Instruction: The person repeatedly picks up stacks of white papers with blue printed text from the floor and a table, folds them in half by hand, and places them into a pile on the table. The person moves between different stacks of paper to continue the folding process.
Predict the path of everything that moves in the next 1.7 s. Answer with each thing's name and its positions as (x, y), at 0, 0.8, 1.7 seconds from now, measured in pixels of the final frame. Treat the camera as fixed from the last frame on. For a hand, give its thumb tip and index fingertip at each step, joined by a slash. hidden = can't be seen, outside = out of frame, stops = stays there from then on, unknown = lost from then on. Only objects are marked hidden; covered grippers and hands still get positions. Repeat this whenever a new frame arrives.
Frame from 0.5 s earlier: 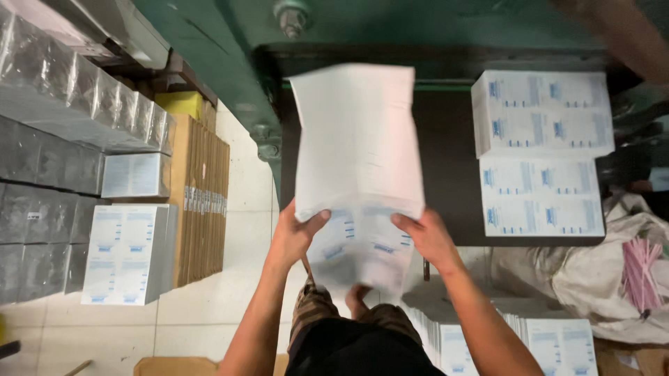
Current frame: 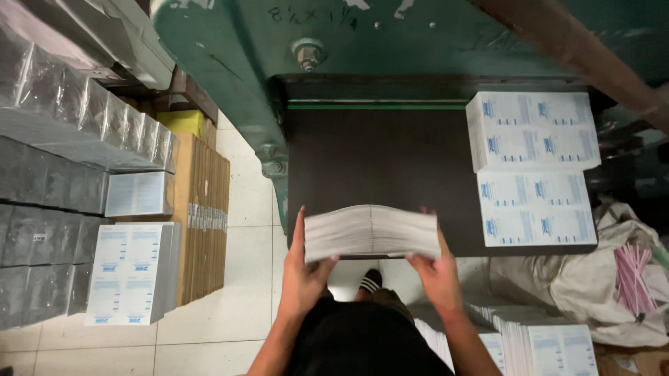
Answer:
stack of white printed papers: (370, 232) (363, 221) (362, 202)
left hand: (337, 261)/(303, 213) (333, 254)/(301, 210) (328, 236)/(306, 200)
right hand: (409, 259)/(431, 218) (395, 251)/(404, 236) (392, 238)/(398, 221)

